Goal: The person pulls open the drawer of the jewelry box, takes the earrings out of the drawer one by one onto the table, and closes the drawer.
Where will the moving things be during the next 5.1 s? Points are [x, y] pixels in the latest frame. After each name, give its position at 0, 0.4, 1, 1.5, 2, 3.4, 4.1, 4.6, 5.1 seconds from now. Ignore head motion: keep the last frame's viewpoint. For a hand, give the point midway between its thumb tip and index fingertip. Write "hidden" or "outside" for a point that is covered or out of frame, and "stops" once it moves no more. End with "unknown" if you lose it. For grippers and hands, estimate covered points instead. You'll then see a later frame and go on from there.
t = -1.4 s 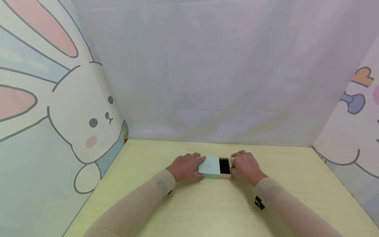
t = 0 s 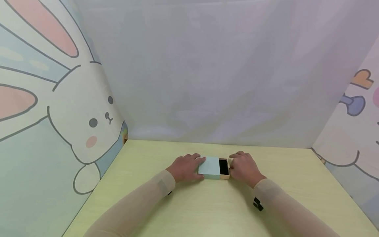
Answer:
right hand: [235, 172] [235, 173] [234, 172] [233, 172] [233, 172] [231, 172] [228, 171] stops

